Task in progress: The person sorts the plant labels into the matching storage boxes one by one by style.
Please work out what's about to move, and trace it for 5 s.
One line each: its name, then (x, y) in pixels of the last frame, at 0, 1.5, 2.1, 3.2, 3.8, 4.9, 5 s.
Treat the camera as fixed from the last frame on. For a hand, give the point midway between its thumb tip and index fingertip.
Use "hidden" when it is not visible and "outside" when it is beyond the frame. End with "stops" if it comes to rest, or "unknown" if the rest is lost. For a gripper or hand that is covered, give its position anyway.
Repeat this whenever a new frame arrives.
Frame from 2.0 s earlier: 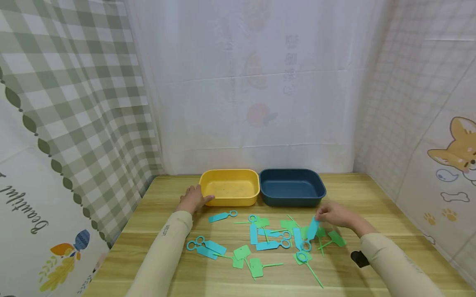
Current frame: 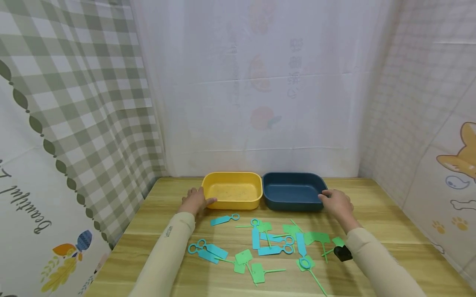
green T-shaped plant label: (337, 243) (337, 243) (339, 246) (339, 243) (338, 242) (331, 231) (327, 227)
right hand: (326, 194) (343, 242) (347, 249) (348, 247) (346, 245) (341, 228) (338, 226)

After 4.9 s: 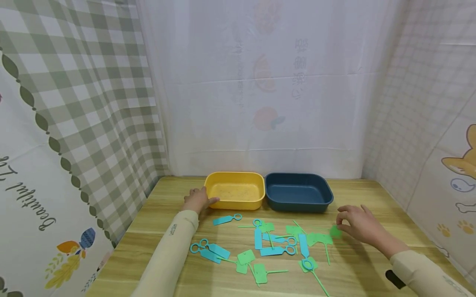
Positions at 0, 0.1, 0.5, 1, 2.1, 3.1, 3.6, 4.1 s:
green T-shaped plant label: (334, 233) (331, 229) (317, 221) (298, 213) (272, 196) (246, 199) stops
right hand: (344, 229) (342, 227) (328, 221) (310, 213) (282, 195) (267, 188) (281, 190) (292, 193)

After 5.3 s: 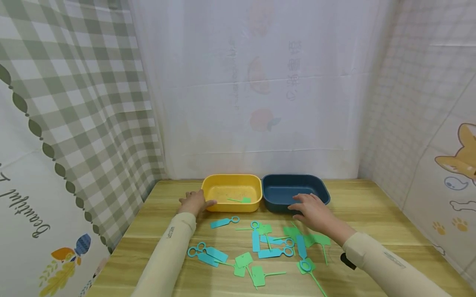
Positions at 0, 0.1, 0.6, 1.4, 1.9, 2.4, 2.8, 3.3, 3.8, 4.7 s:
green T-shaped plant label: (322, 242) (322, 242) (322, 242) (322, 242) (322, 242) (324, 242) (327, 237) (327, 235) (327, 236) (319, 226)
right hand: (297, 215) (298, 216) (307, 228) (325, 237) (329, 242) (330, 245) (331, 240) (333, 240) (333, 239) (326, 228)

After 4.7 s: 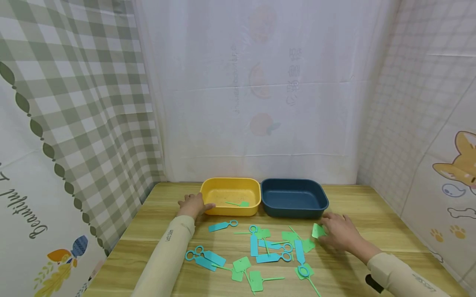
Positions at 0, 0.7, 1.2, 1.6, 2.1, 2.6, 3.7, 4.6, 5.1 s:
green T-shaped plant label: (318, 231) (313, 223) (307, 216) (302, 207) (299, 200) (298, 199) (245, 196) (235, 204) (235, 204)
right hand: (325, 233) (319, 226) (314, 218) (308, 210) (305, 201) (303, 201) (251, 198) (260, 196) (277, 208)

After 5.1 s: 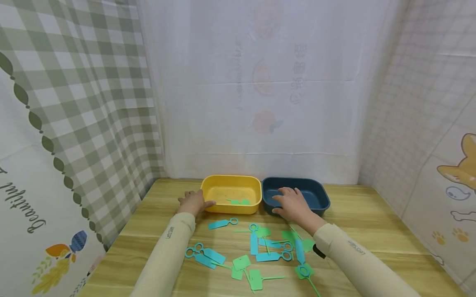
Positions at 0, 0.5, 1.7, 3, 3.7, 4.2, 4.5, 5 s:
blue ring-top plant tag: (300, 254) (300, 254) (303, 248) (297, 223) (297, 194) (296, 198) (296, 199) (303, 207)
right hand: (278, 207) (295, 230) (316, 261) (315, 232) (312, 200) (312, 205) (312, 203) (311, 200)

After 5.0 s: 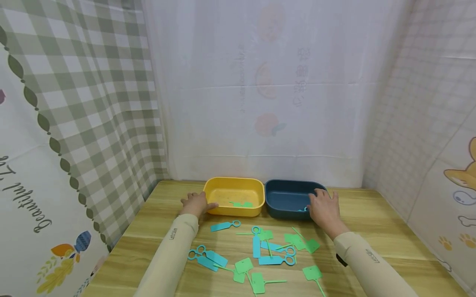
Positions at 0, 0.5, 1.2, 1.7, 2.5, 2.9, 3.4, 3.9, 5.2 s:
green T-shaped plant label: (312, 245) (312, 245) (312, 245) (312, 245) (312, 245) (312, 242) (313, 241) (313, 239) (296, 231)
right hand: (314, 203) (314, 202) (314, 206) (313, 219) (317, 251) (320, 249) (322, 248) (324, 245) (306, 233)

